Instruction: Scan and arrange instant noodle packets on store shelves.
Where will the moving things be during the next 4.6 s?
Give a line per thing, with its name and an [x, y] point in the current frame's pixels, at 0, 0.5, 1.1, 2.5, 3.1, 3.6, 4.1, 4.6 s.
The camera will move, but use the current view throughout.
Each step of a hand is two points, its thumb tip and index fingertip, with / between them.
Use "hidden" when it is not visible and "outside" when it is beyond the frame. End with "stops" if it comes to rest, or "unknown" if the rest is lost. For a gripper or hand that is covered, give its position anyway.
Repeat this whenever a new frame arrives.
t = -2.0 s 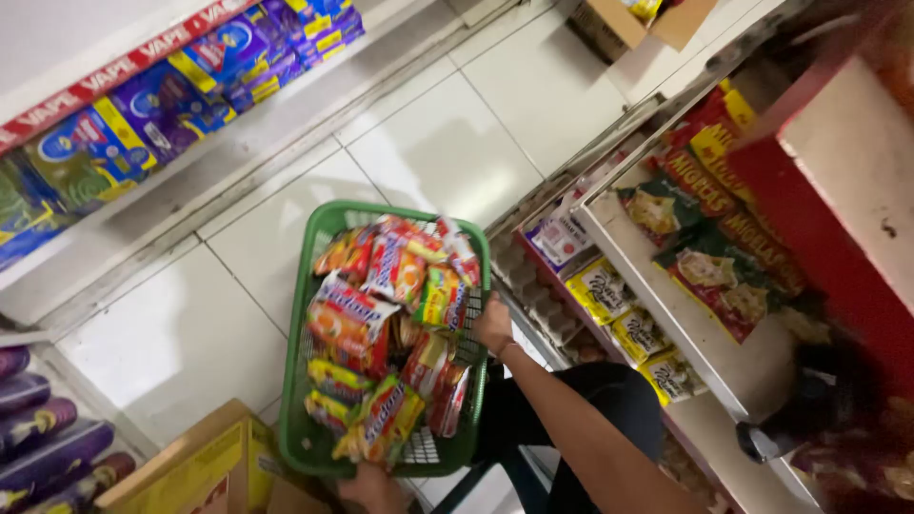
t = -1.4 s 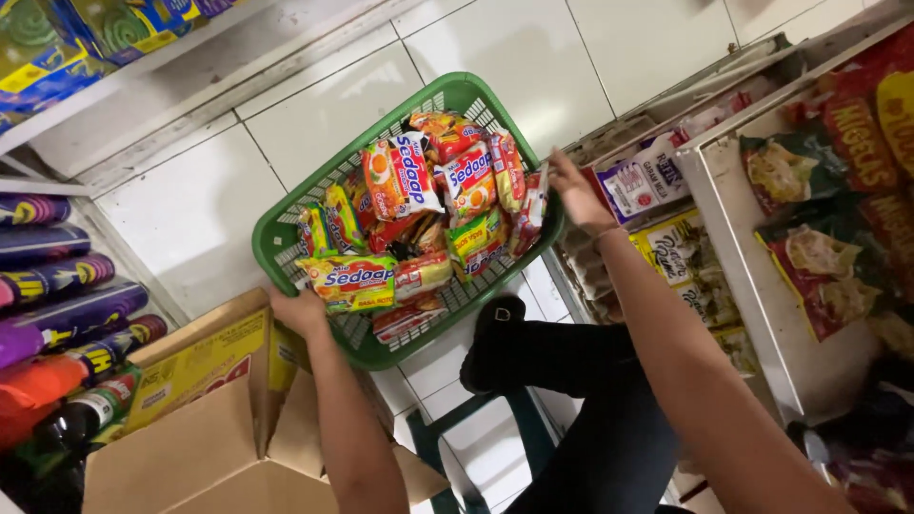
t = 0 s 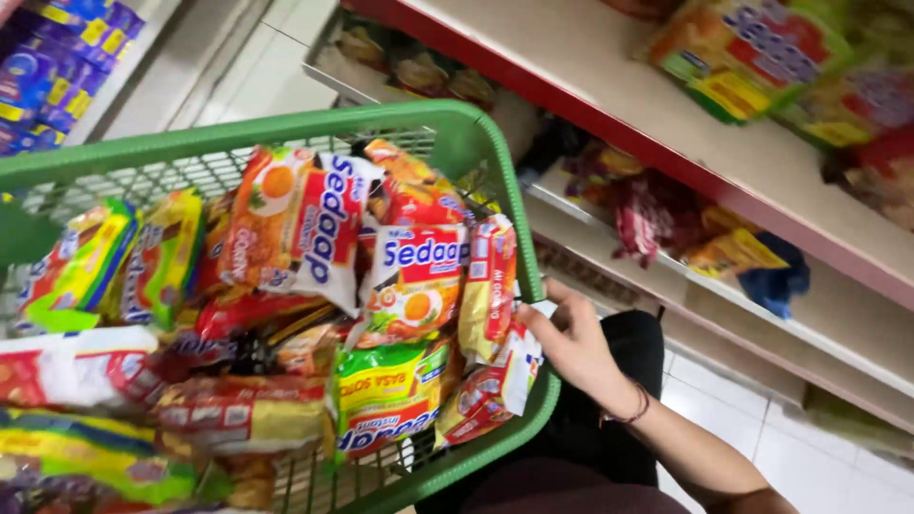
green plastic basket: [243, 328] [384, 352] [506, 389] [541, 390] [547, 381] [568, 418] stops
green-yellow Sedaap noodle packet: [388, 397] [388, 397] [388, 397] [388, 397] [597, 496] [679, 496] outside [743, 462]
right hand: [520, 312]/[517, 310] [602, 406]/[600, 402] [687, 499]/[680, 497] outside outside outside/[714, 490] outside/[910, 507] outside/[796, 467]

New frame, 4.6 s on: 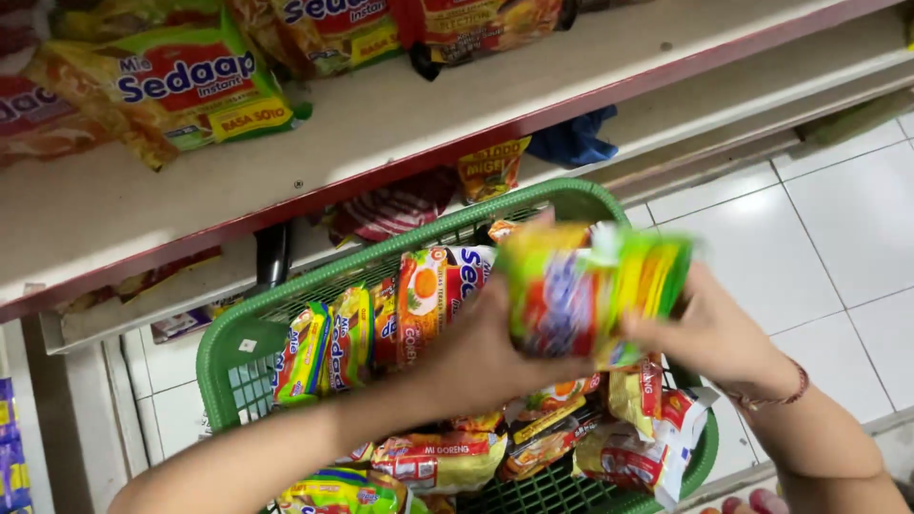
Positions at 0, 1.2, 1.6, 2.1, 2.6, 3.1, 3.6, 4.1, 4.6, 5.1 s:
green-yellow Sedaap noodle packet: [593, 293] [496, 400] [490, 356] [484, 343] [500, 328] [514, 316] [506, 314] [512, 281] [515, 305] [472, 396]
blue cloth: [574, 140] [696, 275] [426, 328] [443, 400] [463, 486] [387, 469] [317, 363] [441, 437] [484, 502] [291, 482]
left hand: [581, 385]/[538, 240] outside/[373, 395] outside/[350, 458] [387, 421]/[414, 367] outside outside/[377, 512] [306, 418]/[287, 371] outside/[471, 497] [454, 508]/outside outside/[229, 498]
right hand: [645, 315]/[610, 261] [760, 323]/[733, 238] [503, 491]/[440, 354] [451, 477]/[421, 380] [484, 495]/[468, 408] [512, 389]/[485, 359] [533, 392]/[492, 352] [551, 369]/[492, 370] [510, 415]/[478, 367] [431, 473]/[440, 324]

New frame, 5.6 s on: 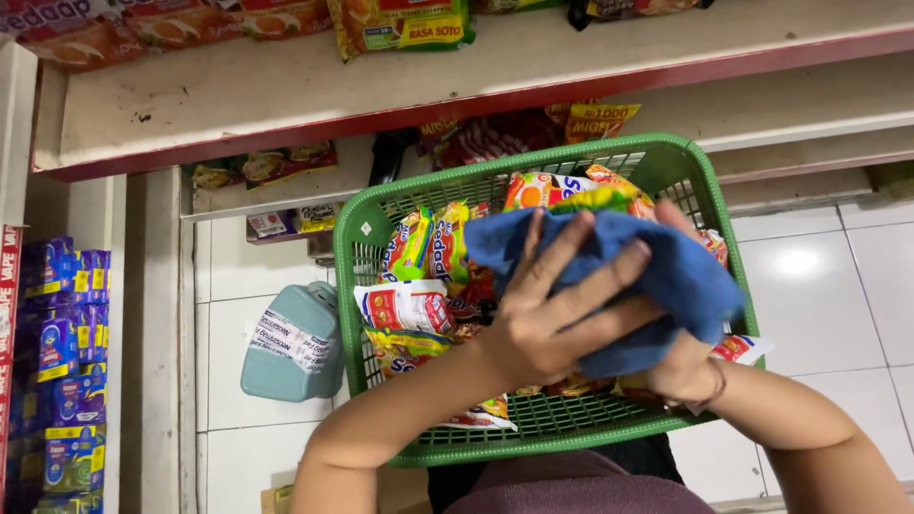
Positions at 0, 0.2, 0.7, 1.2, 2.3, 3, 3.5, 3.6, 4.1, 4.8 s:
green-yellow Sedaap noodle packet: [609, 249] [637, 228] [727, 296] [715, 231] [675, 212] [630, 193] [674, 252] [679, 241] [719, 156] [653, 137]
blue cloth: [621, 278] [607, 311] [628, 308] [557, 300] [566, 320] stops
red striped cloth: [497, 138] [497, 138] [497, 138] [497, 138] [528, 127] [602, 220] [643, 202] [631, 237] [661, 237] [589, 198]
left hand: [619, 331]/[642, 291] [603, 360]/[617, 340] [611, 354]/[652, 337] [534, 353]/[571, 325] [497, 143]/[490, 148] [642, 335]/[639, 223] [646, 334]/[649, 213] [624, 348]/[675, 242] [626, 304]/[672, 276] [610, 280]/[544, 213]
right hand: [694, 290]/[668, 215] [778, 224]/[690, 165] [716, 317]/[679, 270] [833, 205]/[765, 175] [710, 211]/[683, 176] [676, 234]/[600, 227] [653, 257]/[607, 246] [647, 258]/[602, 249] [801, 188]/[703, 138] [764, 152]/[666, 134]

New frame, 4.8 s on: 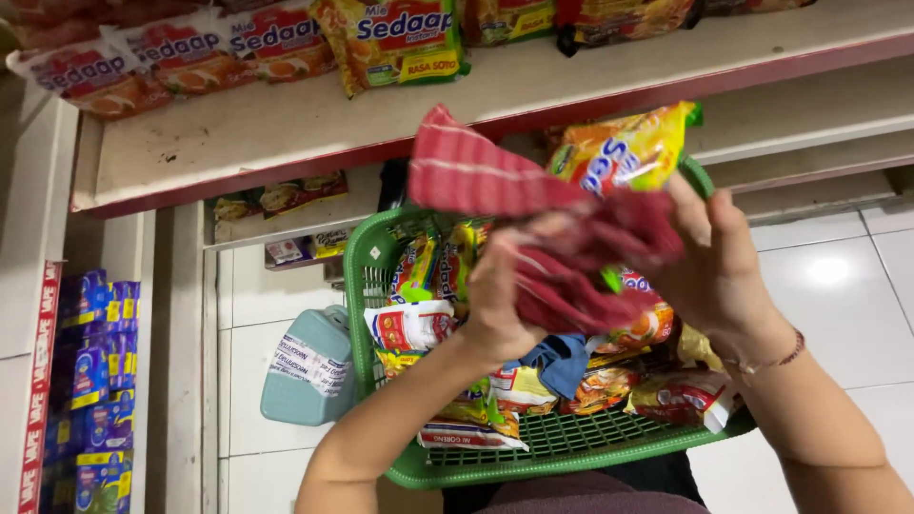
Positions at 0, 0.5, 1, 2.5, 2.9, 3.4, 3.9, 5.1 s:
green-yellow Sedaap noodle packet: [621, 164] [648, 184] [671, 202] [595, 187] [601, 178] [566, 185] [565, 188] [522, 36]
red striped cloth: [550, 228] [568, 228] [553, 304] [450, 294] stops
black barcode scanner: [393, 183] [393, 183] [393, 183] [404, 187] [315, 244] [547, 398] [544, 415] [543, 406]
left hand: [588, 303]/[512, 243] [608, 285]/[550, 168] [534, 347]/[551, 320] [420, 206]/[391, 180] [326, 262]/[318, 262] [521, 470]/[506, 381] [527, 485]/[514, 392] [480, 94]/[463, 46]
right hand: [724, 176]/[635, 161] [599, 276]/[569, 260] [759, 181]/[678, 144] [626, 201]/[618, 175] [634, 189]/[618, 164] [601, 200]/[571, 179] [616, 216]/[570, 193] [543, 76]/outside

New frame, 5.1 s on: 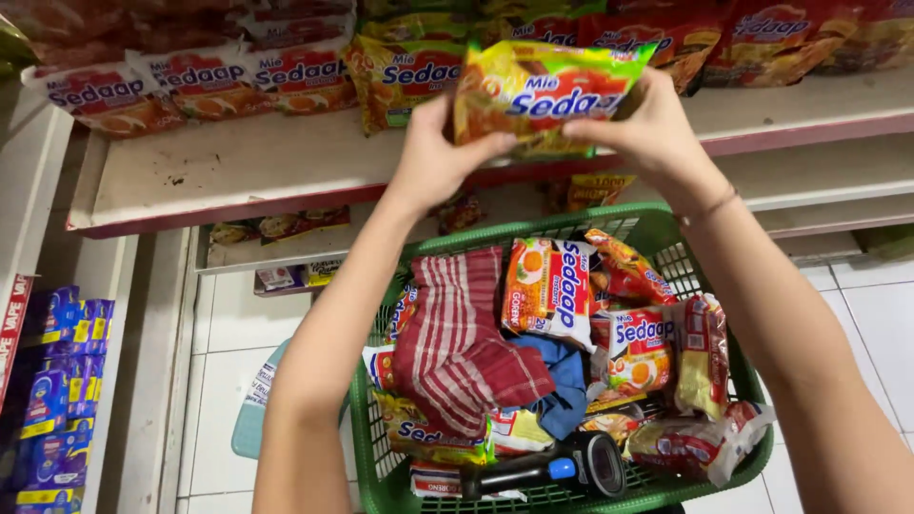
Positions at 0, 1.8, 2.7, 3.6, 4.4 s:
green-yellow Sedaap noodle packet: [433, 433] [433, 433] [420, 387] [596, 273] [528, 309]
red striped cloth: [464, 340] [464, 303] [447, 267] stops
black barcode scanner: [560, 468] [560, 468] [560, 468] [546, 427] [544, 417]
left hand: [508, 144]/[494, 101] [424, 330]/[463, 315] [410, 426]/[443, 408] [500, 444]/[521, 408] [514, 331]/[500, 285]

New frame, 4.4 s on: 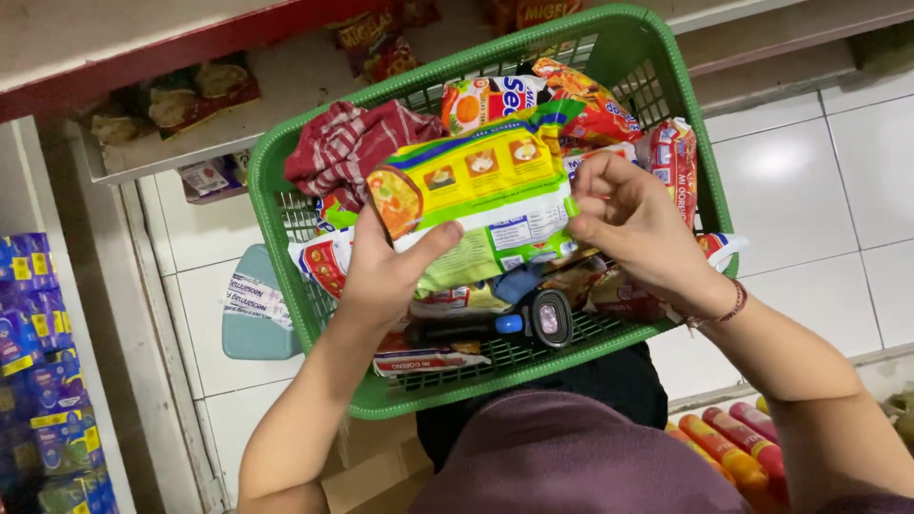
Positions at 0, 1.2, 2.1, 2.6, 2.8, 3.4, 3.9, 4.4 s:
green-yellow Sedaap noodle packet: [471, 200] [510, 198] [503, 189] [507, 191] [548, 189] [500, 220] outside outside
black barcode scanner: [503, 324] [505, 322] [474, 393] [465, 363] [483, 335] [470, 363] stops
left hand: [457, 229]/[438, 173] [466, 344]/[486, 308] [469, 482]/[473, 390] [461, 447]/[446, 363] [455, 376]/[440, 312] [498, 324]/[450, 233] [295, 5]/outside outside
right hand: [570, 232]/[574, 195] [564, 261]/[564, 268] [554, 262]/[553, 266] [561, 263]/[554, 254] [605, 259]/[599, 251] [517, 372]/[506, 340] outside outside

